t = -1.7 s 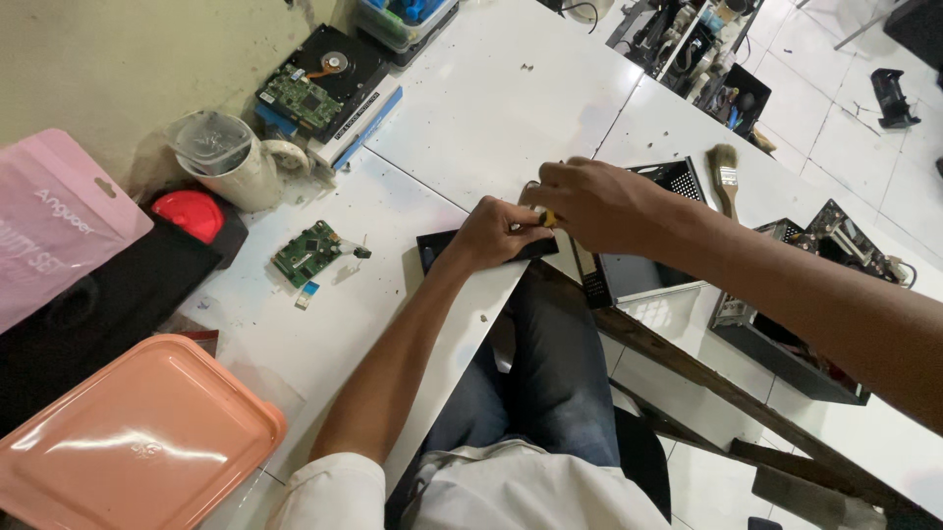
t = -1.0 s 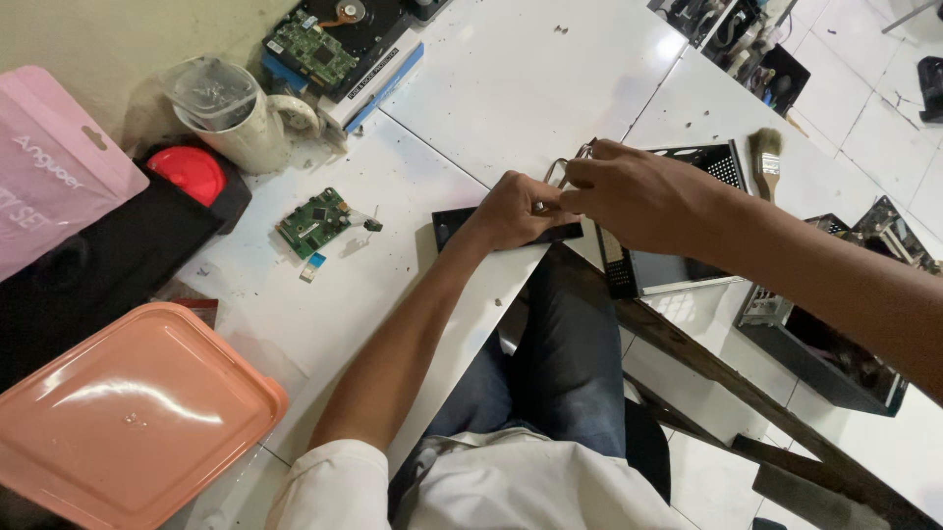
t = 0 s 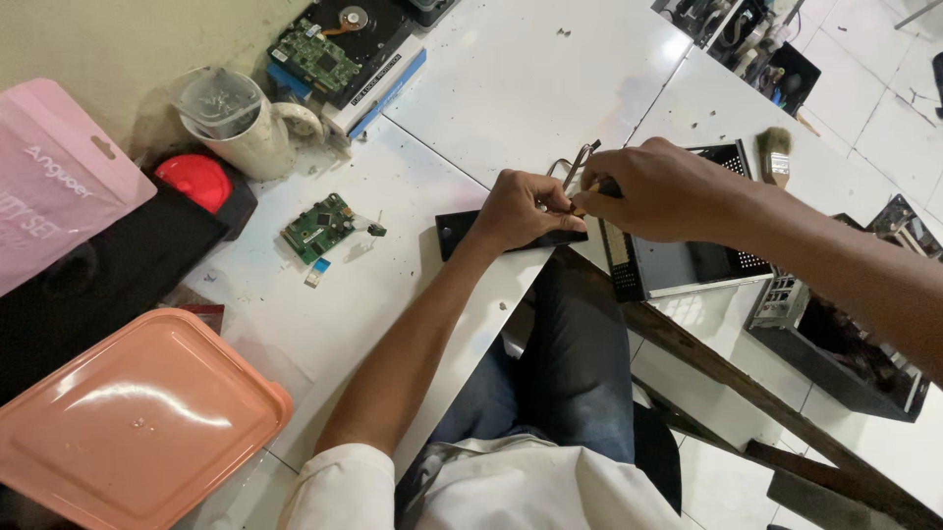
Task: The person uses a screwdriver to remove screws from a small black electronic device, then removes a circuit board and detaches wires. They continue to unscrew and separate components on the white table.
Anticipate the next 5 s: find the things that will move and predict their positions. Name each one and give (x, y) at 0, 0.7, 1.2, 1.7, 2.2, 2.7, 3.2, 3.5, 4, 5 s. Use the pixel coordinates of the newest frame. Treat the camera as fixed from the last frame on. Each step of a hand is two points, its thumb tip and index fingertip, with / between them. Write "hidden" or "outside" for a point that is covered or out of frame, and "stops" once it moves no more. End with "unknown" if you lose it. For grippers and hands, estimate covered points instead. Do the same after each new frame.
black plastic panel with small circuit board and wires: (511, 231) (510, 230) (511, 229) (512, 230) (510, 227) (511, 227) (509, 217) (508, 213) (503, 220) (503, 220)
small yellow and black screwdriver: (581, 205) (590, 193) (583, 197) (585, 179) (547, 140) (531, 136) (496, 116) (476, 112) (531, 99) (562, 187)
left hand: (582, 228)/(571, 210) (582, 209)/(581, 201) (584, 217)/(584, 203) (583, 216)/(575, 208) (577, 181)/(570, 178) (566, 164)/(562, 165) (540, 136)/(540, 141) (520, 131)/(527, 141) (546, 146)/(546, 161) (514, 195)/(512, 195)
right hand: (580, 196)/(584, 183) (595, 188)/(588, 159) (585, 192)/(578, 181) (579, 195)/(579, 162) (580, 216)/(579, 210) (552, 218)/(550, 208) (571, 141)/(574, 135) (532, 102)/(529, 103) (547, 50)/(530, 9) (550, 174)/(561, 175)

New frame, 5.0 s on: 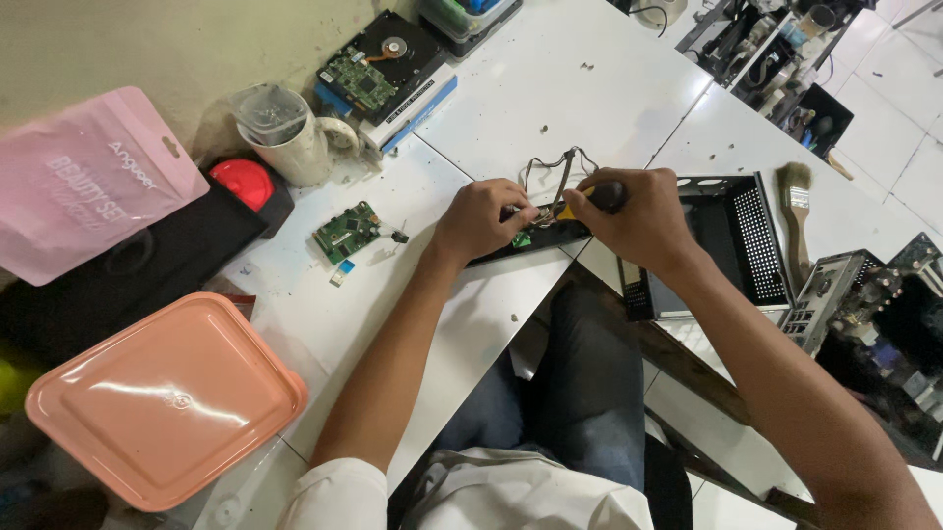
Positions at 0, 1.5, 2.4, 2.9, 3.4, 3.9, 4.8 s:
black plastic panel with small circuit board and wires: (522, 236) (529, 250) (528, 254) (528, 253) (531, 256) (517, 254) (523, 252)
small yellow and black screwdriver: (578, 203) (581, 209) (561, 222) (578, 228) (565, 225) (560, 227) (571, 210)
left hand: (533, 211)/(531, 212) (539, 233)/(542, 231) (541, 235)/(543, 228) (540, 236)/(543, 232) (539, 237)/(549, 228) (543, 242)/(570, 212) (561, 240)/(564, 225)
right hand: (567, 190)/(577, 192) (565, 213)/(572, 203) (568, 225)/(556, 216) (569, 224)/(606, 253) (569, 219)/(598, 229) (577, 230)/(604, 230) (570, 209)/(574, 203)

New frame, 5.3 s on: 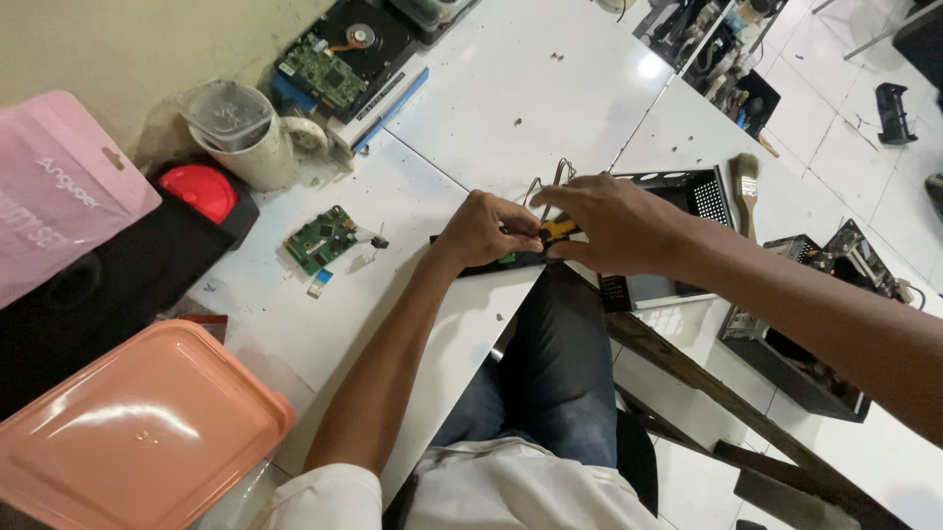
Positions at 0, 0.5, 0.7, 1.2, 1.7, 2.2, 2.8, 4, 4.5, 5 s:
black plastic panel with small circuit board and wires: (501, 253) (501, 252) (500, 253) (515, 248) (521, 250) (518, 227) (503, 221) (514, 224) (515, 227) (507, 233)
small yellow and black screwdriver: (557, 230) (561, 221) (558, 235) (601, 205) (774, 209) (726, 246) (709, 265) (750, 270) (874, 300) (870, 295)
black metal case cover with vent holes: (666, 240) (666, 240) (666, 240) (666, 240) (666, 240) (638, 238) (616, 240) (669, 234) stops
computer motherboard with fan: (843, 268) (843, 268) (843, 268) (843, 268) (843, 268) (843, 268) (843, 268) (843, 268) (856, 304) (848, 298)
left hand: (543, 249)/(541, 235) (541, 238)/(544, 229) (540, 244)/(546, 236) (546, 255)/(551, 225) (543, 246)/(545, 224) (543, 224)/(543, 204) (522, 214)/(527, 197) (538, 215)/(540, 209) (536, 217)/(539, 211) (730, 283)/(749, 278)
right hand: (545, 249)/(536, 199) (570, 228)/(558, 203) (575, 242)/(549, 226) (608, 190)/(600, 183) (774, 228)/(787, 212) (713, 264)/(730, 243) (693, 279)/(726, 258) (709, 274)/(725, 284) (789, 318)/(828, 297) (814, 324)/(831, 311)

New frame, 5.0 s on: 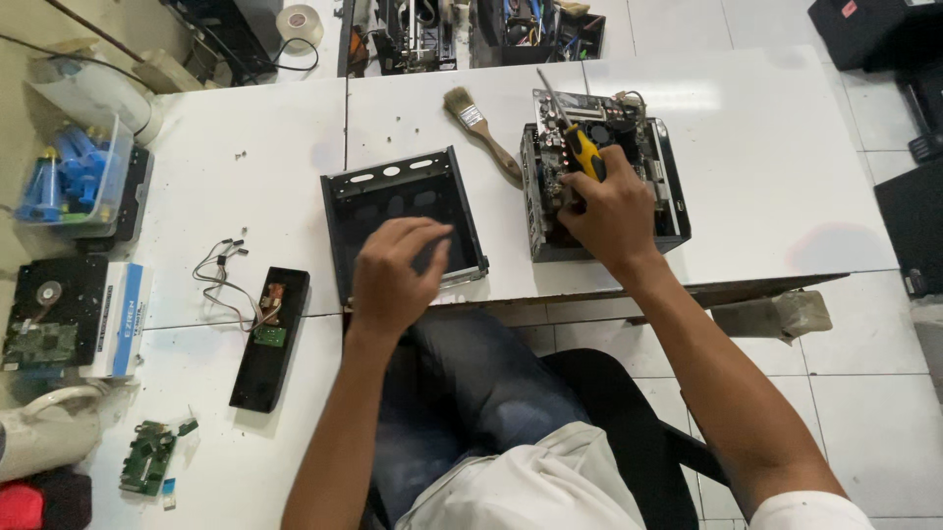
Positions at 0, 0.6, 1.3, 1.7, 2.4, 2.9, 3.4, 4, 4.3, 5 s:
small yellow and black screwdriver: (581, 147) (749, 68) (574, 171) (576, 178) (572, 187) stops
large yellow and black screwdriver: hidden (591, 160) (419, 109) (388, 145) (270, 266) (285, 231) (267, 291) (254, 291) (252, 284) (236, 282)
computer motherboard with fan: (597, 147) (669, 118) (584, 184) (573, 181) (562, 189) stops
left hand: (443, 243)/(450, 229) (565, 157)/(587, 141) (406, 143)/(399, 105) (390, 186)/(374, 149) (313, 283)/(276, 268) (299, 328)/(252, 300) (306, 340)/(286, 318) (311, 339)/(285, 310) (309, 342)/(281, 310) (279, 316)/(273, 305)
right hand: (574, 199)/(570, 181) (696, 158)/(709, 123) (569, 240)/(557, 200) (549, 232)/(569, 198) (315, 320)/(294, 266) (264, 247)/(272, 244) (245, 305)/(255, 293) (237, 310)/(247, 296) (237, 308)/(246, 289) (219, 305)/(241, 282)

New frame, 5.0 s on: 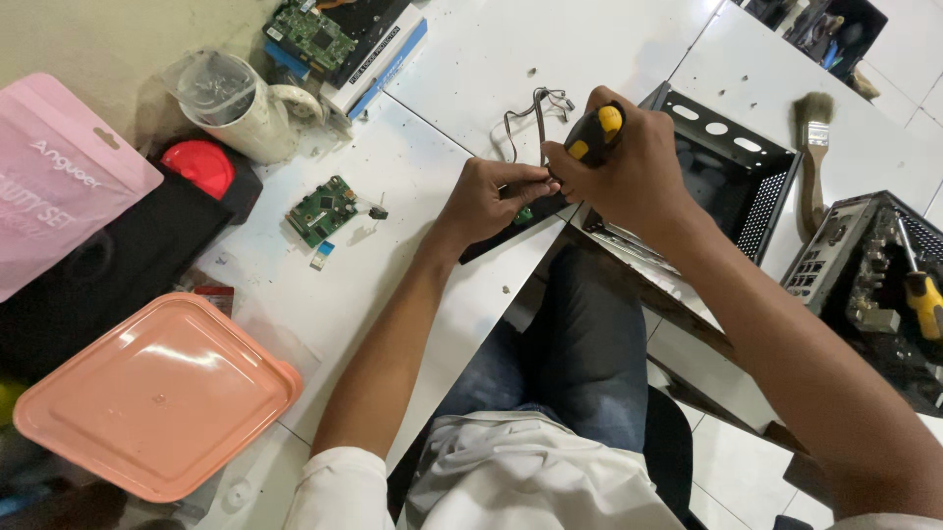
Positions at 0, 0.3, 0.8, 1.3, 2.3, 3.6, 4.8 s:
large yellow and black screwdriver: (588, 140) (587, 136) (572, 167) (574, 157) (574, 142) (558, 144) (507, 103)
left hand: (553, 192)/(553, 178) (554, 191)/(554, 174) (560, 197)/(553, 178) (555, 190)/(565, 178) (558, 196)/(554, 179) (551, 182)/(556, 173) (537, 155)/(540, 139)
right hand: (545, 147)/(594, 145) (548, 166)/(575, 142) (561, 141)/(605, 162) (616, 149)/(557, 144) (549, 155)/(596, 132) (551, 157)/(547, 111) (539, 196)/(532, 187)

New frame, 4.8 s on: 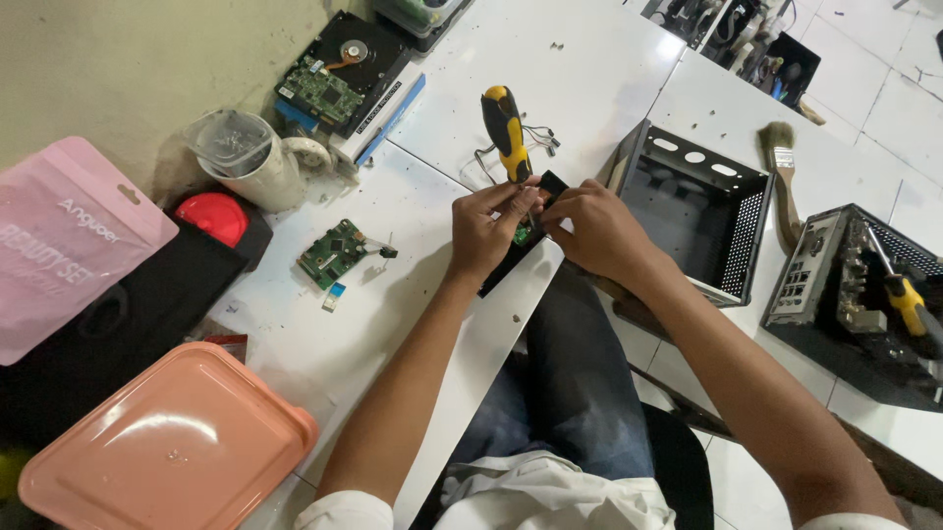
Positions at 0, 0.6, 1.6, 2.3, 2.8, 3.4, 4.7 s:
black plastic panel with small circuit board and wires: (517, 236) (518, 240) (525, 240) (521, 251) (518, 250) (520, 229) (532, 223)
large yellow and black screwdriver: (510, 144) (488, 145) (532, 152) (578, 161) (589, 171) (609, 172) (582, 163)
left hand: (541, 189)/(542, 175) (531, 189)/(537, 177) (533, 199)/(541, 200) (558, 213)/(560, 198) (538, 236)/(546, 220) (507, 260)/(522, 209) (531, 240)/(545, 186)
right hand: (543, 227)/(536, 219) (538, 234)/(532, 226) (554, 123)/(550, 119) (551, 181)/(550, 163) (561, 184)/(564, 174) (584, 178)/(586, 167) (557, 172)/(562, 160)

